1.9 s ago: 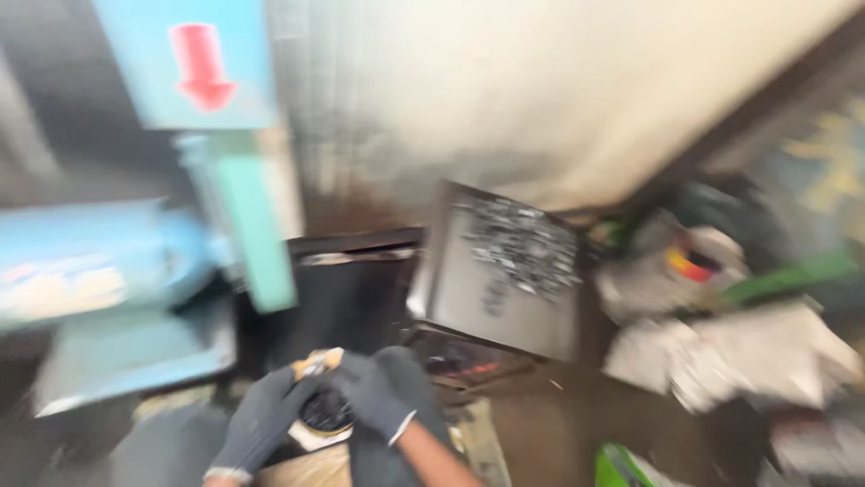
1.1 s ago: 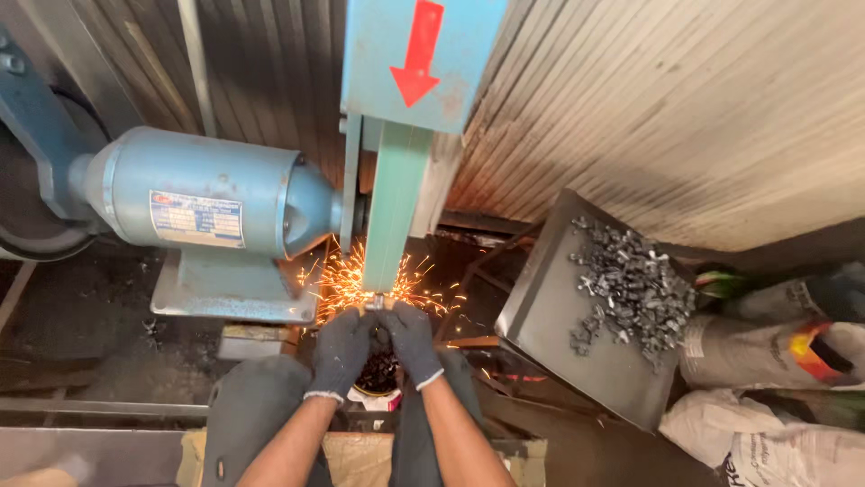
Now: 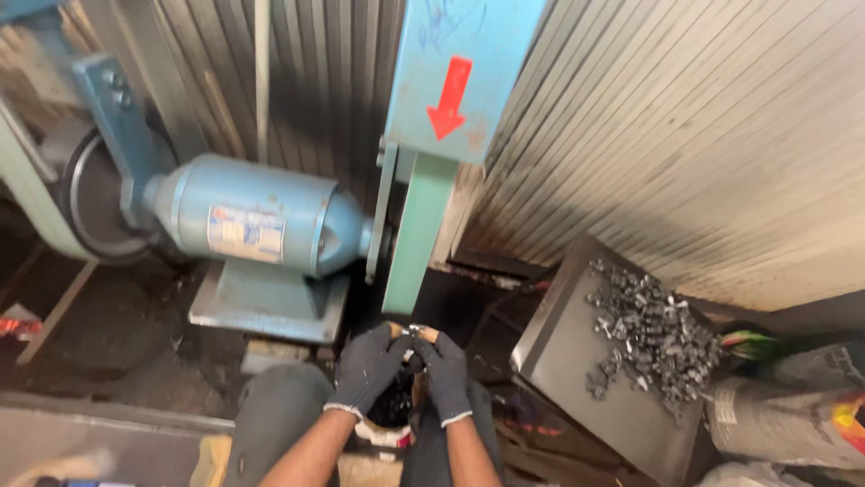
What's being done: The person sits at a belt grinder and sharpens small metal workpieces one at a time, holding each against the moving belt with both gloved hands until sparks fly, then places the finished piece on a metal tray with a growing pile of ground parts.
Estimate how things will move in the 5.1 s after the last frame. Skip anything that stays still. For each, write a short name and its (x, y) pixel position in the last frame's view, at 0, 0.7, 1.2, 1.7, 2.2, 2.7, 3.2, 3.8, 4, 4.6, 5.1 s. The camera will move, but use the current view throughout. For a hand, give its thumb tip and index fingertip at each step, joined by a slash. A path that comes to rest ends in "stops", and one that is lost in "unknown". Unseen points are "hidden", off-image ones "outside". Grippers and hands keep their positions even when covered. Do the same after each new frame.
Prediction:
small metal workpiece: (409, 331) (392, 327) (411, 344) (398, 332) (408, 339) (422, 345) hidden hidden hidden hidden hidden
small metal workpiece: hidden hidden hidden hidden hidden hidden hidden (421, 364) (407, 342) (396, 334) (412, 320)
left hand: (405, 340)/(396, 334) (391, 331)/(389, 340) (402, 336)/(407, 335) (388, 339)/(380, 348) (402, 333)/(393, 340) (396, 349)/(390, 350) (424, 391)/(429, 388) (408, 370)/(412, 364) (401, 362)/(399, 357) (390, 348)/(384, 345) (403, 337)/(395, 347)
right hand: (407, 327)/(404, 316) (401, 316)/(395, 310) (417, 347)/(417, 331) (400, 333)/(393, 339) (416, 336)/(408, 339) (450, 340)/(445, 327) (563, 361)/(570, 357) (427, 376)/(421, 358) (409, 358)/(402, 345) (396, 332)/(401, 343) (412, 324)/(403, 326)

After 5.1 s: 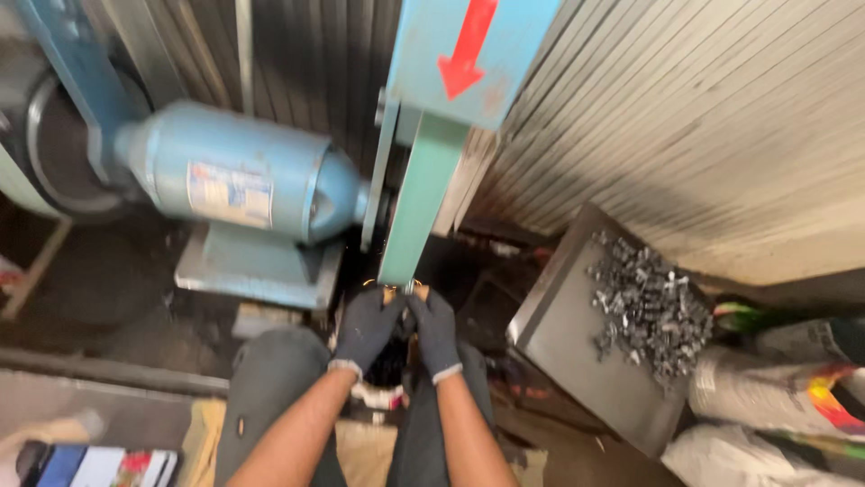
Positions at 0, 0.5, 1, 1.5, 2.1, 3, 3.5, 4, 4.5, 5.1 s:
small metal workpiece: (407, 288) (407, 318) (405, 295) (400, 316) (389, 294) hidden hidden hidden hidden hidden
small metal workpiece: hidden hidden hidden hidden hidden hidden hidden (413, 340) (391, 294) (398, 293)
left hand: (397, 305)/(389, 314) (401, 312)/(396, 305) (396, 306)/(388, 309) (399, 310)/(403, 295) (388, 297)/(381, 303) (398, 327)/(386, 325) (423, 362)/(419, 362) (413, 343)/(409, 340) (385, 307)/(376, 307) (399, 297)/(399, 299)
right hand: (407, 293)/(398, 294) (399, 314)/(394, 308) (404, 281)/(403, 279) (399, 316)/(390, 302) (390, 281)/(393, 293) (505, 309)/(507, 301) (549, 333)/(550, 326) (418, 351)/(415, 333) (388, 304)/(379, 293) (404, 298)/(393, 292)

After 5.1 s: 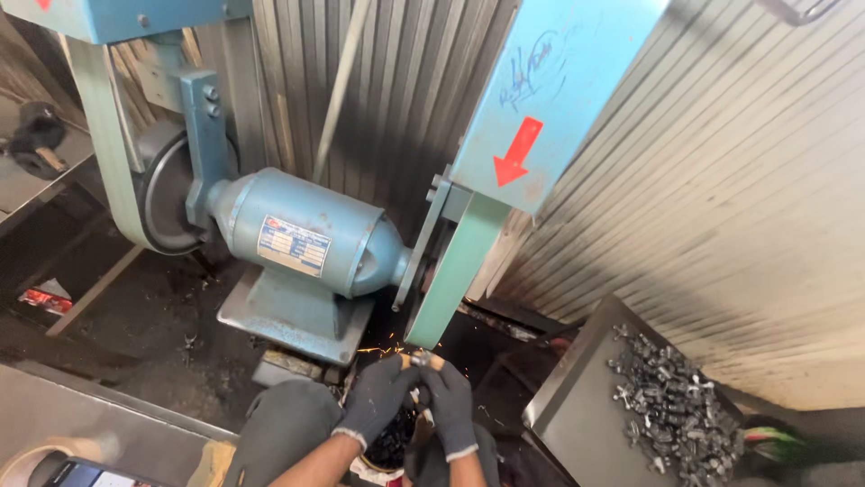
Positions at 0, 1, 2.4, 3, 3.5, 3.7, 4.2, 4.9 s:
small metal workpiece: (420, 358) (421, 377) (407, 370) (424, 373) (426, 377) hidden hidden hidden
left hand: (421, 362)/(421, 364) (419, 375)/(410, 374) (399, 376)/(396, 378) (421, 369)/(408, 375) (418, 376)/(408, 376) (421, 417)/(409, 407) (429, 448)/(424, 432) (417, 405)/(401, 399)
right hand: (426, 364)/(416, 357) (423, 371)/(415, 372) (419, 366)/(410, 370) (433, 366)/(426, 360) (455, 368)/(450, 357) (577, 362)/(587, 355) (574, 408)/(583, 395) (421, 407)/(420, 381)

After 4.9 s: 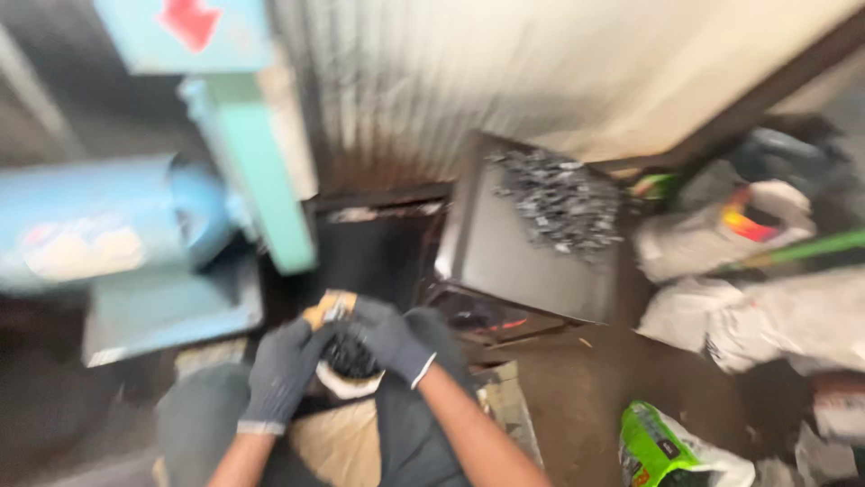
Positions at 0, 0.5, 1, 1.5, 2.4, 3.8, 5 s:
small metal workpiece: (334, 308) (309, 294) (327, 290) (321, 308) (339, 277) (324, 282) (405, 300)
left hand: (334, 321)/(321, 324) (311, 293)/(310, 301) (324, 290)/(319, 293) (322, 298)/(317, 284) (330, 286)/(328, 284) (321, 288)/(317, 291) (374, 337)/(372, 317)
right hand: (331, 322)/(320, 301) (311, 293)/(305, 297) (327, 289)/(317, 285) (327, 304)/(322, 292) (339, 278)/(333, 266) (324, 265)/(320, 276) (408, 273)/(413, 260)

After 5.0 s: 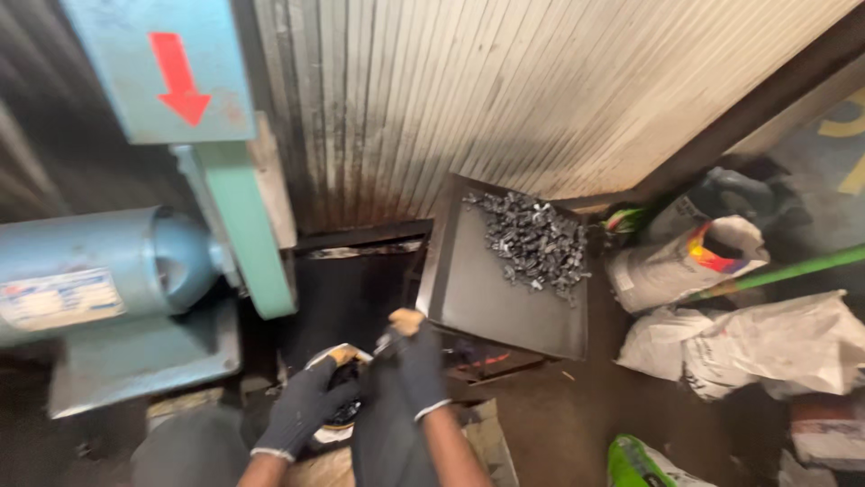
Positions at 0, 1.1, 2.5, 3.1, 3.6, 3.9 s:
small metal workpiece: hidden (286, 329) (288, 325) (305, 345) (293, 332) (290, 326)
left hand: (354, 380)/(352, 360) (290, 331)/(291, 333) (289, 329)/(288, 336) (297, 332)/(307, 325) (290, 339)/(288, 350) (294, 328)/(295, 338)
right hand: (387, 315)/(391, 302) (277, 322)/(277, 326) (278, 317)/(276, 322) (296, 340)/(286, 320) (283, 327)/(281, 338) (281, 318)/(280, 325)

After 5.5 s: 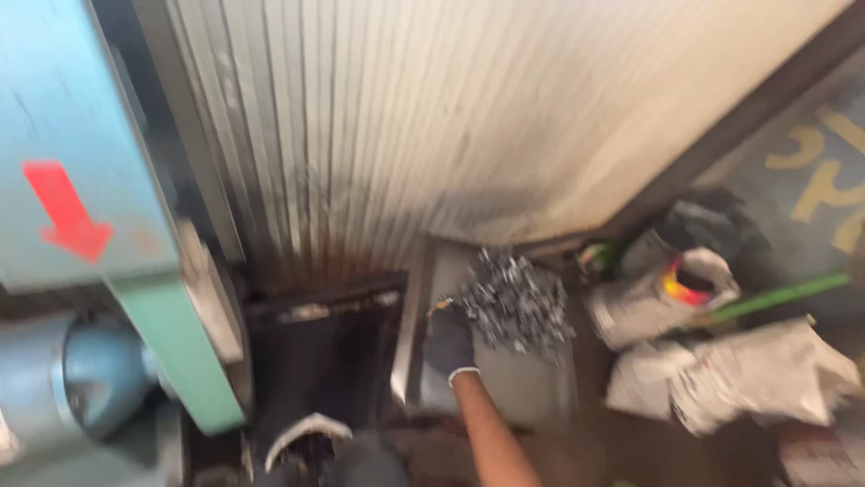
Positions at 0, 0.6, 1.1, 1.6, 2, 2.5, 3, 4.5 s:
small metal workpiece: hidden hidden (306, 452) (262, 432) (249, 428) (268, 419) (256, 448) (266, 446)
right hand: (427, 324)/(426, 305) (442, 320)/(444, 315) (311, 451)/(298, 435) (263, 449)/(255, 432) (249, 428)/(249, 435) (264, 419)/(254, 419) (253, 444)/(248, 429) (262, 460)/(248, 452)

